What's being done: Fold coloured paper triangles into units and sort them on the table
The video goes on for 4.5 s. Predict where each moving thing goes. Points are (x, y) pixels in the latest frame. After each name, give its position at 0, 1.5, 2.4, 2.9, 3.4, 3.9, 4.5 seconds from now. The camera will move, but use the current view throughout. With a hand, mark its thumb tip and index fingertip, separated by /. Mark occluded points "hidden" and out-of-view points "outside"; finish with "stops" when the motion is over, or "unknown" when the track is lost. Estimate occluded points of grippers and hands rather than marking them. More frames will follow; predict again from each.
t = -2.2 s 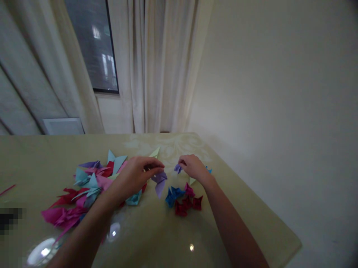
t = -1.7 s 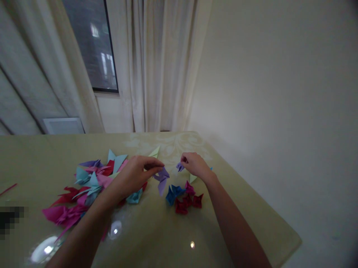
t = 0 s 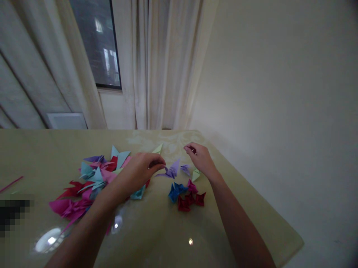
small yellow origami flower: hidden (159, 168) (180, 193) stops
red origami flower: (148, 182) (148, 182) (164, 167) (166, 171) (165, 186) (165, 184) (165, 182)
teal origami flower: (138, 193) (138, 193) (138, 193) (138, 193) (149, 225) (159, 209) (176, 189)
left hand: (165, 166)/(165, 170) (158, 162)/(159, 161) (162, 170)/(164, 169) (160, 180)/(161, 175) (150, 211)/(149, 214) (153, 204)/(153, 208) (145, 204)/(150, 200)
right hand: (185, 149)/(183, 152) (165, 165)/(164, 168) (177, 168)/(174, 167) (173, 173)/(170, 175) (170, 187)/(167, 188) (158, 204)/(157, 204) (178, 177)/(181, 182)

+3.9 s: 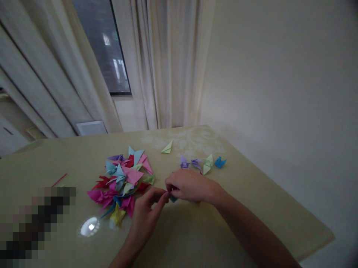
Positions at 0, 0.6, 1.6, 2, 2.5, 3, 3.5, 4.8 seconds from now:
teal origami flower: (173, 197) (187, 180) hidden hidden (185, 185) hidden hidden hidden
green origami flower: hidden (164, 188) (172, 195) stops
dark red origami flower: (143, 188) hidden (153, 188) (163, 186) (185, 172) hidden hidden hidden
pink paper triangle: (133, 175) (133, 175) (133, 175) (133, 175) (134, 174) (166, 191) (168, 183) (166, 192)
pale green paper pinwheel: (148, 180) (148, 180) (148, 180) (148, 180) (148, 180) (148, 180) (138, 171) (108, 171)
left hand: (167, 193)/(168, 197) (160, 194)/(165, 191) (155, 192)/(154, 180) (157, 193)/(155, 178) (143, 185)/(141, 176) (153, 187)/(147, 181) (136, 186)/(140, 180) (102, 177)/(92, 175)
right hand: (171, 193)/(171, 194) (188, 170)/(192, 174) (173, 185)/(169, 183) (168, 183)/(169, 186) (187, 167)/(189, 171) (160, 187)/(160, 184) (177, 175)/(175, 171) (174, 193)/(171, 192)

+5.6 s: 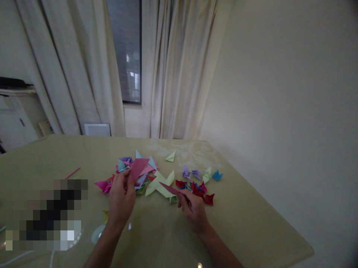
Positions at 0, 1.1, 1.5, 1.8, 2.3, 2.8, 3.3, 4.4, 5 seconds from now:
pink paper triangle: (172, 191) (177, 192) (178, 193) (179, 197) (178, 195) (176, 196) (177, 200) stops
pink paper triangle: (138, 169) (172, 193) (177, 193) (178, 198) (178, 195) (175, 195) (175, 199) stops
pink paper triangle: (152, 168) (152, 168) (152, 168) (152, 168) (152, 168) (152, 168) (151, 168) (171, 188) (176, 198)
left hand: (133, 176)/(133, 171) (167, 194)/(165, 206) (171, 195)/(170, 210) (177, 203)/(180, 215) (176, 201)/(179, 210) (157, 185)/(160, 188) (147, 173)/(148, 169) (168, 190)/(168, 192) (172, 196)/(179, 212)
right hand: (179, 194)/(175, 196) (178, 194)/(176, 195) (185, 188)/(186, 187) (185, 191)/(187, 190) (185, 190)/(186, 186) (187, 185)/(187, 189) (186, 184)/(186, 188) (185, 186)/(186, 190) (181, 189)/(182, 193)

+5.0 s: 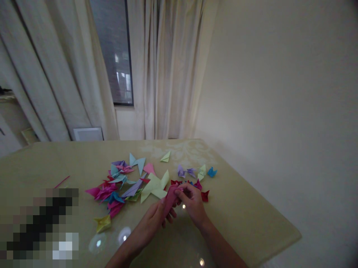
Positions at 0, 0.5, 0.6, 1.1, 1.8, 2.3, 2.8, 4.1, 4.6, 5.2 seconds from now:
pink paper triangle: (170, 200) (169, 201) (169, 201) (183, 192) (206, 228) (198, 238) hidden (210, 227) (210, 227) (204, 229)
pink paper triangle: (170, 200) (169, 201) (169, 201) (183, 192) (206, 228) (198, 238) hidden (210, 227) (208, 228) (204, 229)
pink paper triangle: (170, 199) (168, 200) (169, 200) (181, 192) (206, 228) hidden hidden (197, 209) (209, 229) (196, 216)
pink paper triangle: (149, 169) (149, 169) (149, 169) (149, 169) (149, 169) (149, 169) (150, 161) (243, 225) (226, 220) (217, 218)
left hand: (166, 198)/(174, 213) (164, 198)/(172, 220) (164, 197)/(169, 223) (141, 190)/(143, 189) (131, 189)/(129, 191) (193, 257)/(193, 224) (193, 254)/(196, 220) (185, 217)/(182, 218) (188, 223)/(188, 224) (187, 222)/(188, 213)
right hand: (175, 189)/(176, 193) (174, 192)/(176, 193) (174, 193)/(175, 191) (192, 188)/(192, 190) (217, 220)/(217, 216) (154, 172)/(156, 174) (150, 169)/(151, 167) (229, 218)/(226, 229) (220, 221)/(219, 222) (218, 219)/(214, 214)

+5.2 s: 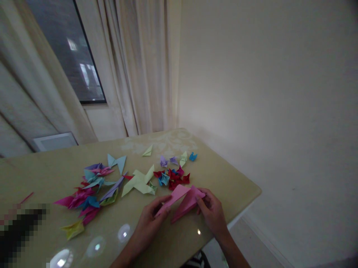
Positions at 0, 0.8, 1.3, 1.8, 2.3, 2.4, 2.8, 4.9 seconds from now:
pink paper triangle: (186, 206) (185, 205) (187, 204) (187, 206) (188, 204) (187, 203) (179, 206) (174, 205)
pink paper triangle: (186, 206) (185, 204) (187, 203) (187, 204) (188, 204) (187, 202) (179, 206) (174, 204)
pink paper triangle: (175, 197) (184, 201) (188, 198) (188, 200) (188, 202) (187, 200) (179, 205) (175, 202)
pink paper triangle: (195, 194) (188, 200) (189, 201) (188, 202) (188, 203) (187, 201) (179, 205) (176, 202)
left hand: (169, 205)/(171, 197) (178, 216)/(179, 199) (173, 208)/(177, 204) (176, 215)/(180, 207) (172, 215)/(179, 212) (171, 216)/(179, 210) (165, 211)/(174, 205) (156, 210)/(158, 209)
right hand: (196, 195)/(194, 192) (195, 196)/(196, 198) (202, 194)/(201, 193) (199, 194)/(198, 194) (197, 195)/(197, 199) (193, 197)/(193, 198) (185, 204)/(183, 204) unknown

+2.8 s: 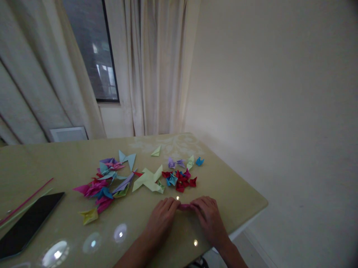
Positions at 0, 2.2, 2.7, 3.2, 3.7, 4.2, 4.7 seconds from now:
pink paper triangle: (186, 207) (182, 205) (178, 205) (171, 206) stops
pink paper triangle: (186, 207) (182, 204) (177, 204) (171, 205) stops
pink paper triangle: (186, 206) (182, 202) (177, 201) (172, 207) stops
pink paper triangle: (186, 206) (182, 203) (177, 202) (174, 199) stops
purple paper triangle: (124, 184) (124, 184) (124, 184) (124, 184) (129, 181) (125, 167) (122, 162)
pale yellow origami piece: (122, 192) (122, 192) (122, 192) (123, 189) (123, 185) (120, 177) (122, 194)
left hand: (172, 210)/(180, 206) (163, 209)/(165, 207) (157, 215)/(160, 216) (149, 193)/(147, 192) (120, 180)/(120, 183) (113, 176)/(114, 174) (116, 175)/(113, 173)

